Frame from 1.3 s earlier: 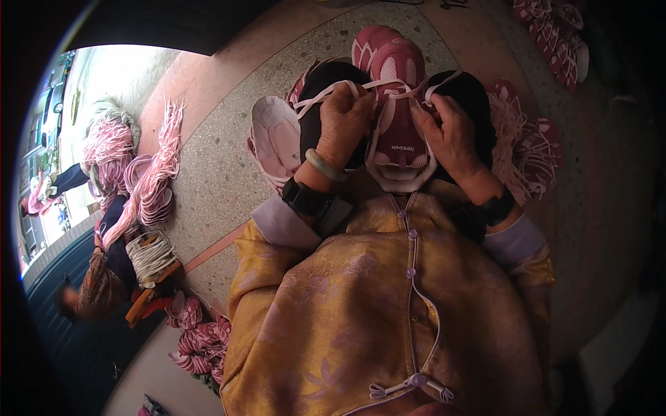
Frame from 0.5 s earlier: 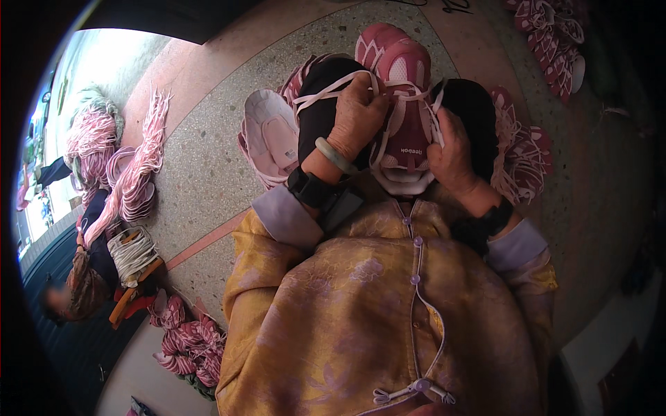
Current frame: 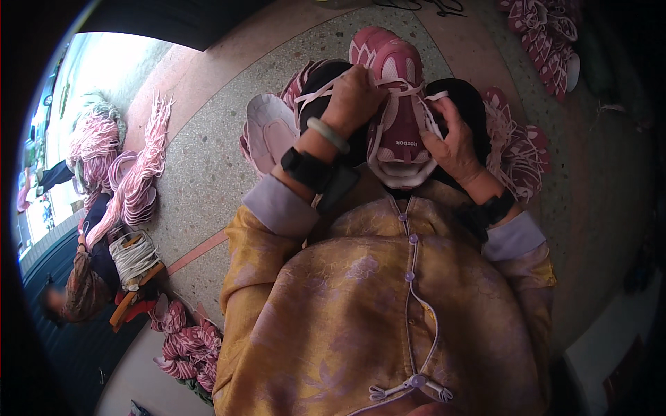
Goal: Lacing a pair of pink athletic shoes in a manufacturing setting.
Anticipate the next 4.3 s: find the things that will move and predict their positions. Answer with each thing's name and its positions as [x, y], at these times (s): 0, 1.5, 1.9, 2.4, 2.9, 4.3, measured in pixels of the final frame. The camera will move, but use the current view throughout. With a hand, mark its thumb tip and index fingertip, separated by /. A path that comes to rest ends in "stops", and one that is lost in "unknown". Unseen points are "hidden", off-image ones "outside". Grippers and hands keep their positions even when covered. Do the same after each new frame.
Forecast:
light pink shoelace: [401, 90] [403, 99] [411, 101] [402, 95] [397, 96] [402, 100]
left hand: [388, 92]/[372, 85] [384, 107]/[381, 92] [393, 93]/[393, 77] [357, 74]/[366, 63] [339, 83]/[348, 76] [347, 103]/[355, 97]
right hand: [431, 131]/[439, 98] [519, 172]/[520, 171] [492, 155]/[493, 148] [428, 118]/[426, 105] [480, 156]/[482, 151] [430, 118]/[428, 112]

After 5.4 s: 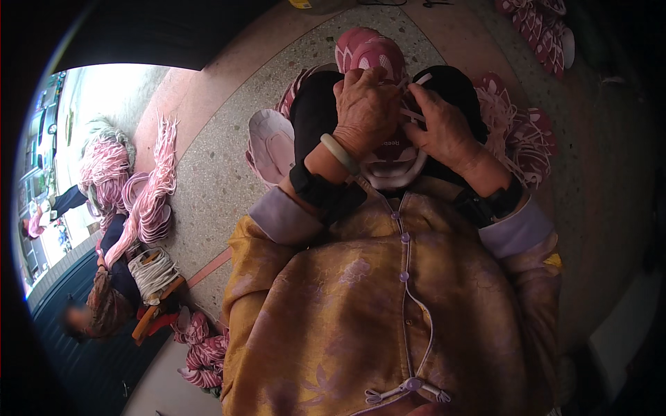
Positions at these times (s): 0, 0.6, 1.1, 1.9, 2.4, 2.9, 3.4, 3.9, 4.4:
light pink shoelace: [407, 109] [403, 102] [379, 100] [384, 96] [387, 99] [388, 101] [384, 106] [388, 110] [391, 105]
left hand: [396, 101]/[399, 89] [395, 103]/[394, 91] [270, 130]/[270, 132] [354, 107]/[350, 97] [374, 109]/[363, 108] [368, 116]/[358, 119] [297, 183]/[297, 189] [336, 202]/[339, 202] [322, 182]/[319, 189]
right hand: [406, 123]/[410, 91] [406, 109]/[398, 90] [410, 121]/[423, 88] [412, 83]/[410, 82] [419, 82]/[413, 80] [392, 83]/[393, 91] [407, 86]/[399, 87] [391, 88]/[405, 86] [405, 88]/[411, 85]

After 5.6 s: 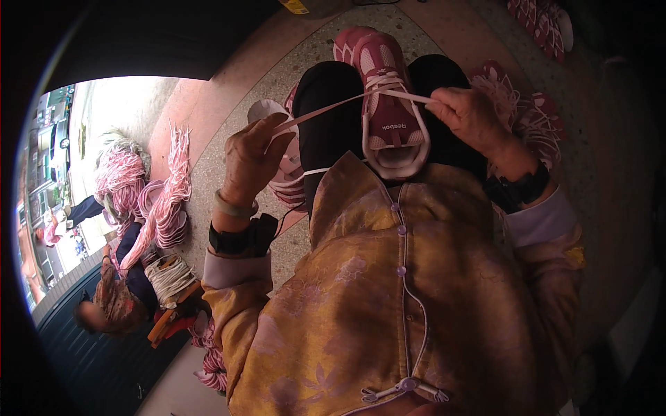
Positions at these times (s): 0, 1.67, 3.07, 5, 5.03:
left hand: [284, 134]/[285, 121] [199, 166]/[199, 177] [340, 103]/[347, 104] stops
right hand: [431, 106]/[439, 105] [576, 129]/[574, 127] [414, 86]/[415, 87] stops

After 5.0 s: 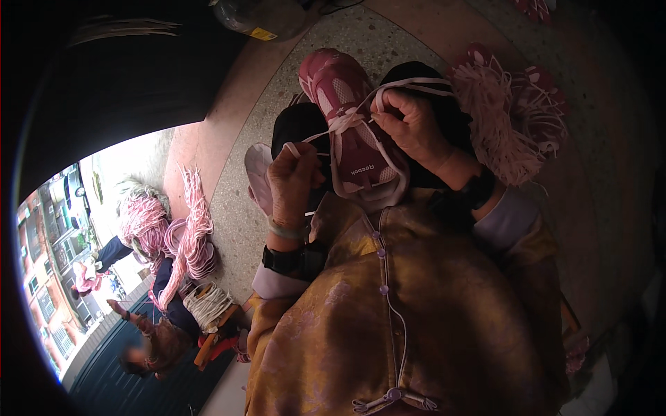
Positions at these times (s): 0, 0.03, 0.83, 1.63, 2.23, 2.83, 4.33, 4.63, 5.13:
pink Reebok shoe upper: [355, 135] [355, 135] [354, 138] [370, 133] [400, 120] [410, 119] [406, 117] [391, 122] [341, 110]
light pink shoelace: [348, 120] [348, 120] [346, 121] [351, 120] [367, 118] [369, 116] [365, 114] [344, 121] [396, 78]
left hand: [312, 152]/[315, 148] [313, 152]/[316, 148] [314, 150]/[319, 152] [323, 148]/[326, 151] [341, 132]/[347, 134] [348, 125]/[345, 129] [358, 129]/[343, 133] [360, 151]/[340, 127] [322, 146]/[322, 141]
right hand: [379, 113]/[383, 115] [379, 113]/[383, 115] [377, 117]/[382, 117] [377, 119]/[383, 115] [403, 115]/[406, 112] [407, 115]/[411, 113] [401, 118]/[406, 112] [355, 136]/[352, 133] [326, 149]/[328, 144]

